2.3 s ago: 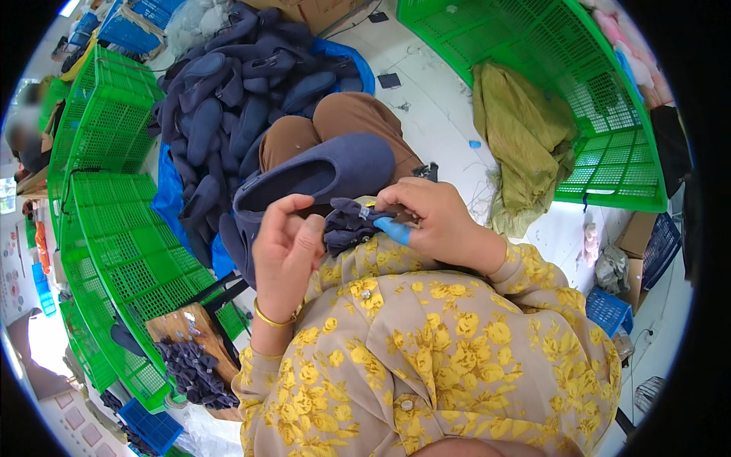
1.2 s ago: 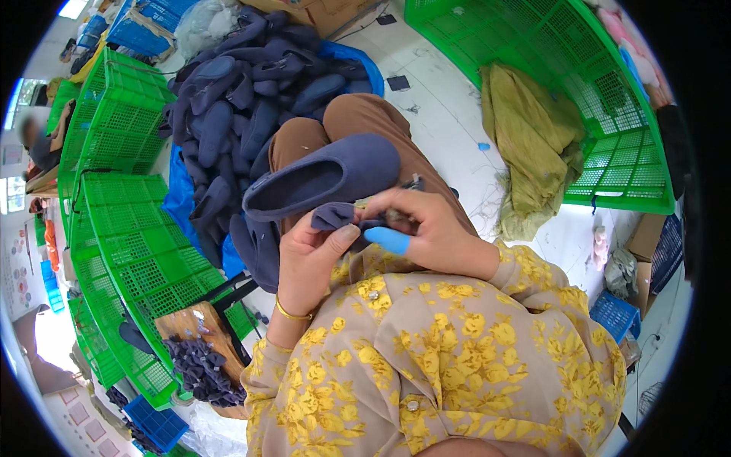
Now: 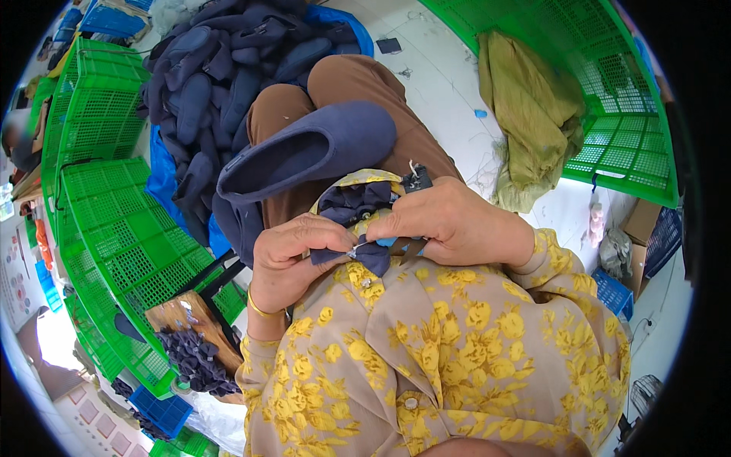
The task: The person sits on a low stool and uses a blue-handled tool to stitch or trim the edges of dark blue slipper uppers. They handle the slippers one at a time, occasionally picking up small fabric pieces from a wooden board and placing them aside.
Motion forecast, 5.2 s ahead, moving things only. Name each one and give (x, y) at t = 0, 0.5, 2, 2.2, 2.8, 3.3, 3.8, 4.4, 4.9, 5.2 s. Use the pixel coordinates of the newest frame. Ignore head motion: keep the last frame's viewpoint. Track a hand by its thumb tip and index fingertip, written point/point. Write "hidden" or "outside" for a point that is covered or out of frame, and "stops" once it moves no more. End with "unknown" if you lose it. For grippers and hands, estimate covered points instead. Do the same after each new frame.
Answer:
dark blue fabric bow with silver centre: (353, 252) (358, 262) (360, 242) (352, 226) (333, 219) (352, 197) (380, 171) (360, 137) (357, 149) (353, 148)
black thread snips: (407, 246) hidden hidden (401, 202) (370, 252) (460, 130) (567, 138) (397, 141) (389, 152) (383, 152)
left hand: (348, 260)/(348, 246) (349, 266)/(351, 257) (355, 246)/(354, 232) (346, 234)/(343, 221) (346, 222)/(348, 204) (347, 201)/(347, 191) (368, 176)/(369, 169) (319, 150)/(331, 157) (333, 162)/(340, 159) (339, 158)/(342, 160)
right hand: (415, 239)/(374, 236) (417, 249)/(383, 253) (393, 241)/(370, 231) (372, 216)/(368, 199) (373, 223)/(358, 221) (421, 142)/(411, 121) (523, 139)/(522, 104) (372, 147)/(372, 143) (368, 154)/(371, 154) (365, 158)/(374, 156)

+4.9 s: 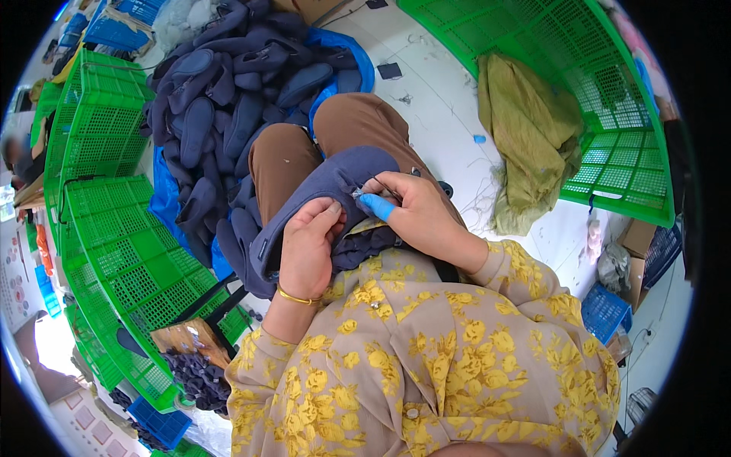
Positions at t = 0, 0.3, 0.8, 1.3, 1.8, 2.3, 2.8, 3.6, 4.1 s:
dark blue fabric bow with silver centre: (358, 194) (354, 193) (350, 206) (346, 208) (346, 208) (344, 208) (339, 213) (346, 215) (350, 215)
black thread snips: (388, 198) (383, 198) (399, 201) (390, 219) (378, 215) (373, 215) (360, 195) (542, 81) (383, 219)
left hand: (335, 207)/(342, 203) (340, 203)/(344, 204) (345, 204)/(352, 197) (341, 212)/(351, 196) (341, 211)/(351, 196) (340, 212)/(349, 195) (346, 217)/(351, 200) (349, 216)/(358, 210) (345, 217)/(357, 209)
right hand: (368, 200)/(371, 198) (366, 203)/(374, 201) (379, 206)/(382, 200) (376, 223)/(369, 217) (374, 222)/(364, 211) (372, 220)/(365, 210) (355, 202)/(354, 186) (515, 76)/(498, 80) (393, 214)/(372, 205)

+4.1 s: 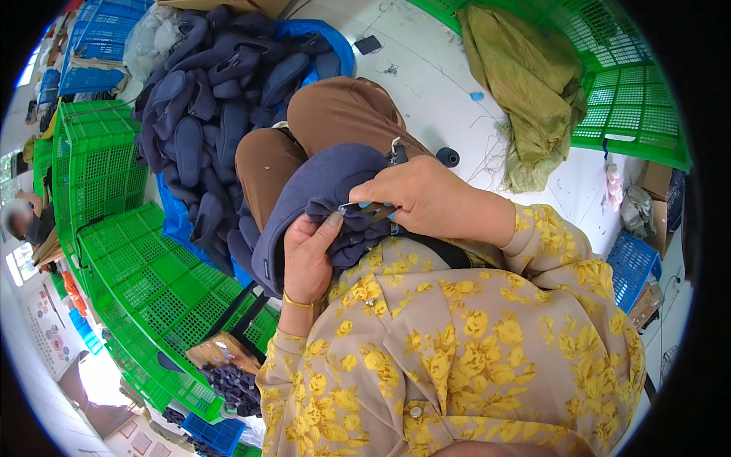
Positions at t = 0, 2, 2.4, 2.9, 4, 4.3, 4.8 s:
dark blue slipper: (305, 197) (298, 194) (295, 195) (290, 199) (274, 198) (239, 201) (265, 218)
dark blue fabric bow with silver centre: (340, 211) (347, 191) (342, 194) (341, 202) (345, 226) (295, 244) (298, 259)
black thread snips: (375, 210) (360, 172) (356, 173) (339, 179) (302, 158) (304, 99) (316, 234)
sewing needle with thread: (347, 206) hidden hidden hidden hidden hidden (288, 247)
left hand: (336, 215)/(347, 203) (332, 199)/(346, 191) (332, 194)/(343, 188) (332, 194)/(340, 186) (325, 218)/(323, 212) (287, 252)/(271, 242) (302, 270)/(280, 260)
right hand: (385, 202)/(358, 197) (368, 172)/(348, 180) (360, 180)/(349, 165) (349, 182)/(324, 158) (275, 185)/(264, 177) (256, 154)/(249, 159) (312, 234)/(297, 233)

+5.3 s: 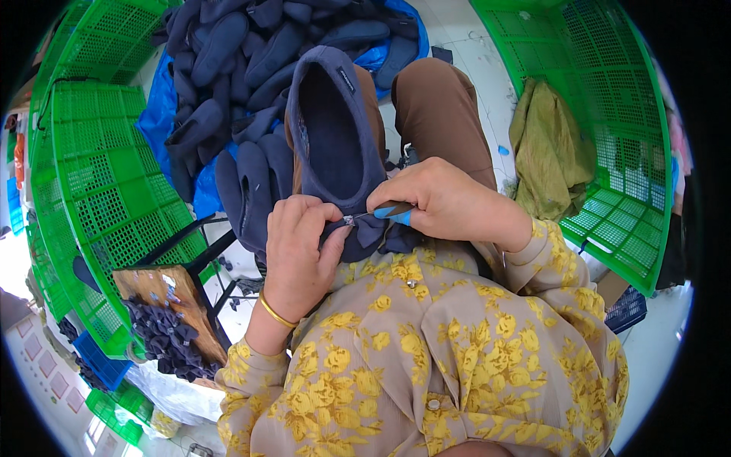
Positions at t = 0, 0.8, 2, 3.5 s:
black thread snips: (395, 209) (390, 209) (366, 221) (456, 179)
sewing needle with thread: (362, 215) (358, 218) hidden (389, 183)
right hand: (404, 209)/(373, 206) (391, 208)/(361, 211) (388, 218)/(359, 207) (408, 199)/(402, 195)

